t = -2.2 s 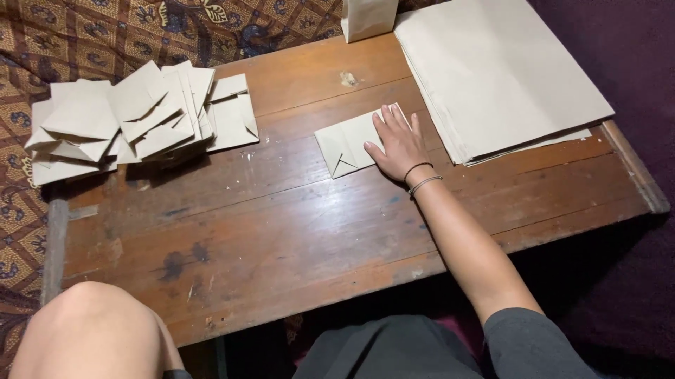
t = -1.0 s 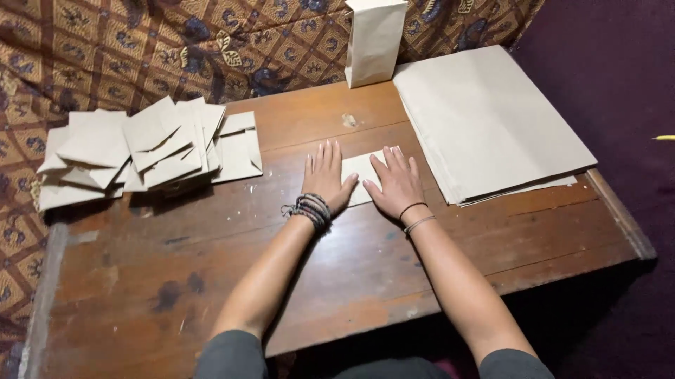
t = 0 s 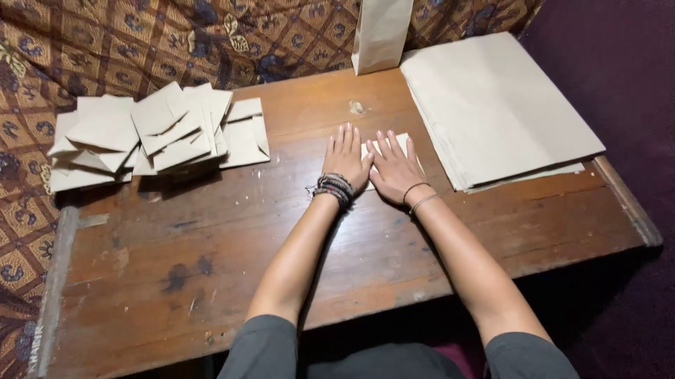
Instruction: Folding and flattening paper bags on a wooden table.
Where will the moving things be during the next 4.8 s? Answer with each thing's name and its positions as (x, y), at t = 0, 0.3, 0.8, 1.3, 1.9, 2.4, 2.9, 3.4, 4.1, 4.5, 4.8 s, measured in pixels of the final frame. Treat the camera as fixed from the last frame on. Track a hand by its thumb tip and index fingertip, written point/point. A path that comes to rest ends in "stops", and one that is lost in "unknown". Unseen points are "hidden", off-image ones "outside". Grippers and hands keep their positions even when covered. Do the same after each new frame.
folded brown paper bag: (376, 164) (376, 164) (376, 164) (376, 164) (376, 164) (376, 164) (379, 159) (378, 159) (378, 159) (381, 165) (389, 178)
left hand: (373, 155)/(357, 131) (372, 157)/(357, 131) (371, 157)/(360, 126) (376, 167)/(363, 138) (379, 168)/(367, 138) (380, 167)/(367, 137) (373, 159)/(358, 133) (376, 162)/(362, 130) (379, 165)/(363, 135) (385, 172)/(372, 138) (386, 183)/(385, 138)
right hand: (370, 170)/(368, 143) (371, 171)/(369, 144) (373, 170)/(379, 143) (376, 171)/(379, 145) (379, 167)/(384, 144) (380, 166)/(384, 144) (382, 165)/(391, 142) (380, 164)/(390, 139) (379, 167)/(388, 141) (380, 181)/(395, 153) (377, 224)/(389, 188)

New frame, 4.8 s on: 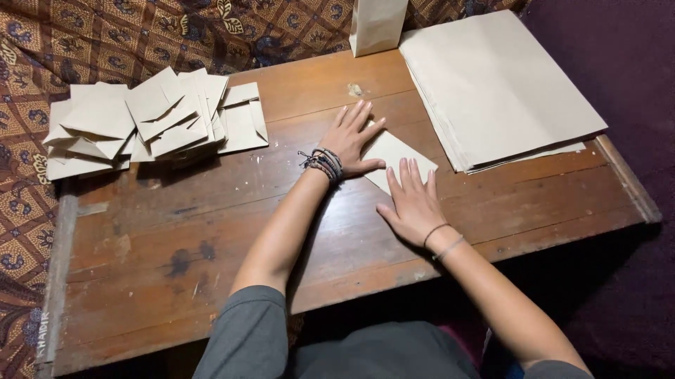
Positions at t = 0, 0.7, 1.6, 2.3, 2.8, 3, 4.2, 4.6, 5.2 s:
folded brown paper bag: (388, 160) (377, 170) (383, 166) (379, 156) (380, 156) (380, 156) (380, 156) (379, 153) (377, 146)
left hand: (386, 165)/(384, 120) (377, 169)/(368, 138) (371, 149)/(365, 120) (374, 158)/(367, 128) (372, 160)/(360, 128) (376, 167)/(357, 134) (368, 196)/(360, 163) (365, 193)/(347, 156) (366, 193)/(350, 158)
right hand: (377, 206)/(389, 170) (369, 163)/(377, 137) (383, 160)/(383, 132) (368, 137)/(364, 116) (363, 143)/(361, 118) (360, 143)/(360, 118) (361, 146)/(359, 136) (390, 145)/(404, 130) (397, 136)/(404, 113)

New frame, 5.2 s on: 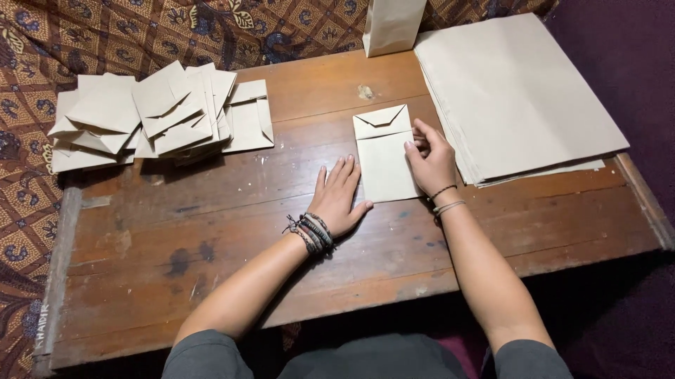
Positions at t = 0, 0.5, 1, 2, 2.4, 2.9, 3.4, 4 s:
folded brown paper bag: (387, 154) (388, 149) (377, 145) (391, 98) (398, 93) (381, 177) (366, 159) (381, 130)
left hand: (373, 204)/(359, 166) (373, 204)/(364, 160) (348, 180)/(342, 149) (341, 163)/(332, 137) (343, 164)/(340, 143) (342, 162)/(336, 139) (334, 164)/(317, 134) (327, 150)/(306, 123)
right hand: (408, 145)/(417, 122) (417, 147)/(423, 116) (405, 143)/(411, 115) (412, 140)/(410, 139) (414, 138)/(411, 136) (420, 153)/(403, 133) (407, 141)/(397, 129) (406, 147)/(407, 133)

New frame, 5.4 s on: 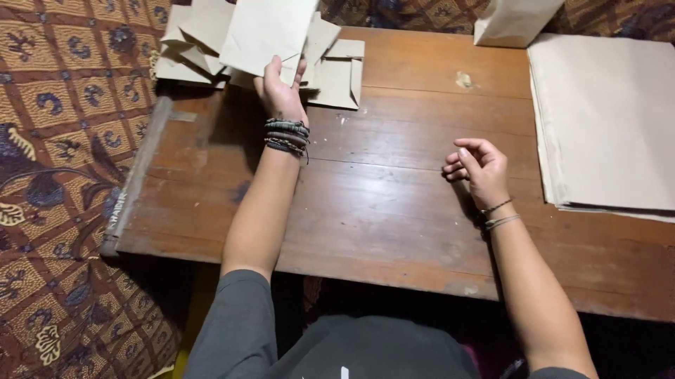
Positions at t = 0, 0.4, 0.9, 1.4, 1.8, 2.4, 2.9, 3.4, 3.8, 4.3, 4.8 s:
sheet of brown paper: (622, 124) (622, 124) (622, 124) (622, 124) (622, 124) (622, 124) (636, 124) (644, 125) (643, 125) stops
left hand: (274, 60)/(276, 65) (275, 60)/(279, 68) (291, 67)/(305, 95) (450, 120)/(444, 121) (435, 114)/(436, 114) (441, 114)/(442, 115) (443, 115)/(443, 116) (442, 114)/(443, 114) (444, 113)/(445, 114) (472, 157)/(479, 134) (558, 168)/(571, 135)
right hand: (460, 149)/(458, 145) (458, 150)/(456, 145) (457, 152)/(454, 144) (506, 156)/(543, 134) (545, 141)/(559, 128) (560, 143)/(562, 151) (573, 142)/(575, 148) (581, 142)/(581, 144) (607, 135)/(604, 140) (589, 144)/(592, 151) (566, 153)/(579, 156)

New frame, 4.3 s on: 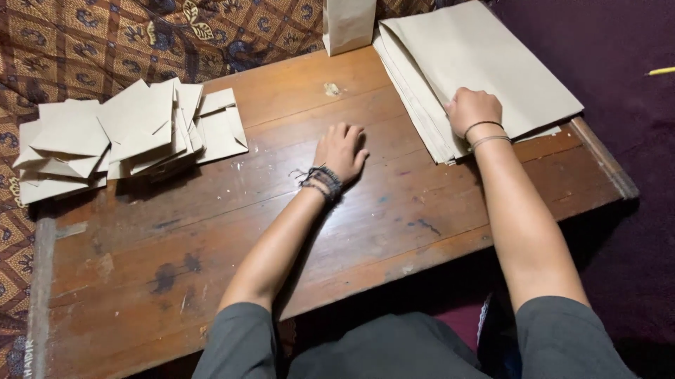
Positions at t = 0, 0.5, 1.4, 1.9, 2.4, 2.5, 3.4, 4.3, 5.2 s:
sheet of brown paper: (483, 73) (480, 75) (474, 107) (452, 139) (367, 200) (374, 208) (373, 150) (367, 131) (366, 122)
left hand: (366, 153)/(361, 131) (437, 132)/(434, 101) (440, 133)/(428, 107) (394, 116)/(382, 98) (332, 127)/(344, 115) (330, 123)/(343, 115) (291, 122)/(289, 119) (368, 168)/(343, 133) (378, 161)/(352, 134)
right hand: (450, 103)/(457, 107) (438, 117)/(450, 115) (479, 160)/(484, 159) (461, 187)/(490, 193) (364, 221)/(361, 218) (388, 180)/(384, 180) (521, 109)/(498, 108) (445, 125)/(447, 114) (398, 154)/(388, 126)

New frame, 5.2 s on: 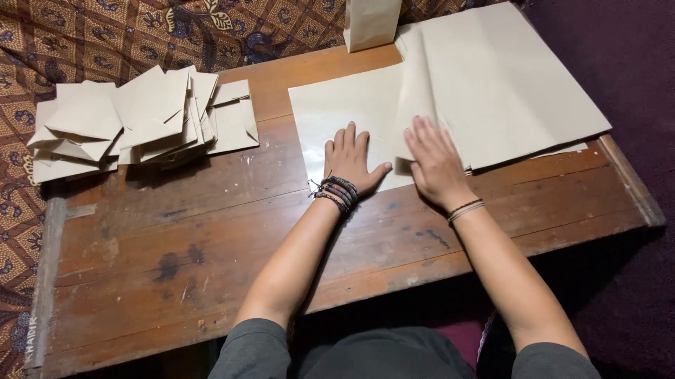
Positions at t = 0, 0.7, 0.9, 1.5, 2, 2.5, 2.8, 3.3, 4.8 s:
left hand: (391, 166)/(367, 137) (376, 157)/(371, 134) (378, 160)/(372, 136) (377, 149)/(374, 134) (382, 159)/(371, 122) (383, 163)/(376, 137) (380, 162)/(375, 135) (382, 160)/(368, 131) (353, 134)/(345, 110)
right hand: (412, 161)/(404, 131) (422, 151)/(425, 122) (417, 152)/(418, 125) (400, 167)/(394, 145) (393, 172)/(389, 150) (406, 162)/(410, 135) (398, 171)/(401, 144) (396, 177)/(397, 149) (402, 175)/(403, 147)

